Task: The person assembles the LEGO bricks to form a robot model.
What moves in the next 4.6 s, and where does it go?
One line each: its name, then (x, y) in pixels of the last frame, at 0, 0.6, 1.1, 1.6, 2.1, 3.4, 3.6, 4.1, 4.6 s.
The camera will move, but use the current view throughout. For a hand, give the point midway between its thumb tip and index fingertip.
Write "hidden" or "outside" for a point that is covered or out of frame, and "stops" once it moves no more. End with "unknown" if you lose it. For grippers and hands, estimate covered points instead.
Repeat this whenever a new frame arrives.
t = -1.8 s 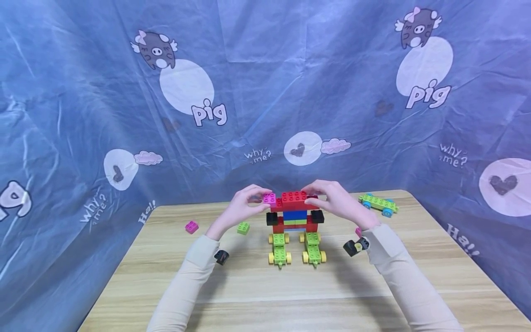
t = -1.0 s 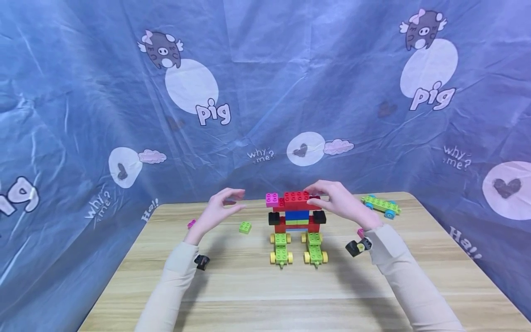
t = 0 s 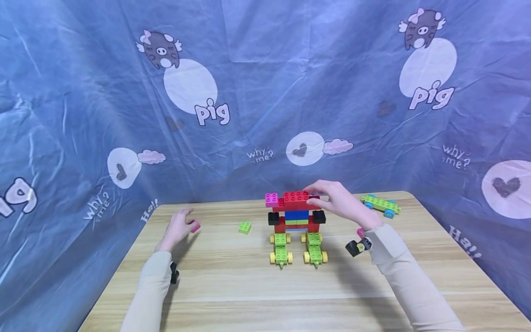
pink square brick: (194, 227) (194, 225) (195, 227) (200, 224) (214, 209) (243, 194) (246, 194) (252, 194) (257, 193)
left hand: (198, 216) (199, 228) (200, 229) (205, 226) (218, 210) (246, 196) (250, 196) (256, 196) (261, 195)
right hand: (311, 199) (311, 199) (311, 199) (310, 199) (307, 197) (285, 200) (281, 201) stops

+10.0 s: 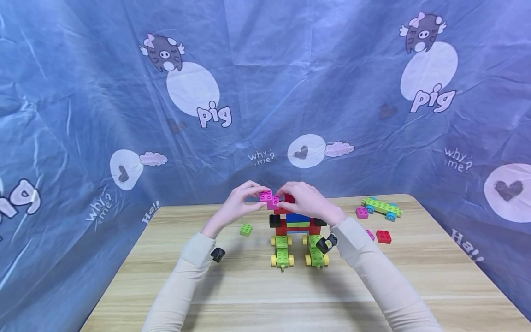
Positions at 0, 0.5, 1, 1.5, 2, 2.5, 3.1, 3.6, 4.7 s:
pink square brick: (370, 234) (370, 234) (370, 234) (370, 234) (370, 234) (365, 235) (365, 239) (363, 242) (359, 237)
right hand: (281, 203) (282, 204) (291, 197) (339, 192) (364, 219) (367, 235) (368, 242) (371, 246) (369, 239)

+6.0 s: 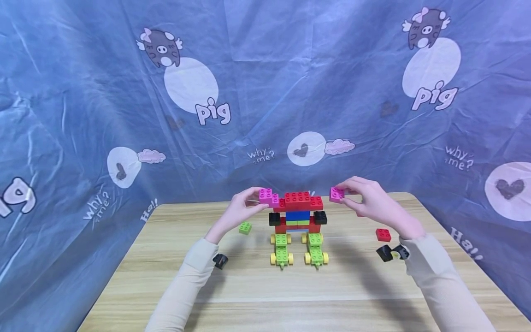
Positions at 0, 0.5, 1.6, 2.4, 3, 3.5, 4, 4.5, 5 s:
pink square brick: (337, 195) (328, 194) (324, 197) stops
right hand: (346, 196) (336, 197) (330, 200) (328, 200) (329, 199) (328, 199) (327, 199) (327, 200) (332, 196)

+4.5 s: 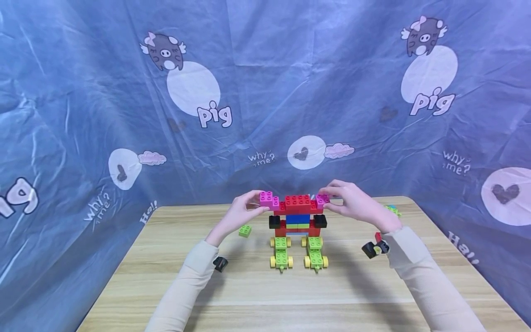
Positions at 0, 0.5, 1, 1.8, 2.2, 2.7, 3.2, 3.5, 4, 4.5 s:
pink square brick: hidden hidden (360, 214) (361, 216) (359, 223) (359, 232) (356, 237) stops
right hand: (327, 202) (332, 199) (357, 195) (362, 221) (366, 224) (368, 230) (363, 240) stops

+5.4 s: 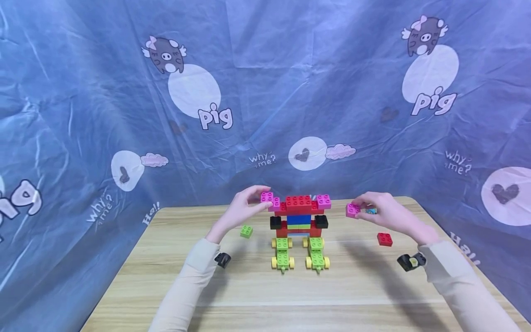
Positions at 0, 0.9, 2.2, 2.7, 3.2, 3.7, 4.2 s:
pink square brick: (353, 210) (344, 194) (332, 195) stops
left hand: (276, 198) (310, 192) (329, 201) stops
right hand: (362, 214) (353, 197) (341, 198) (340, 199) stops

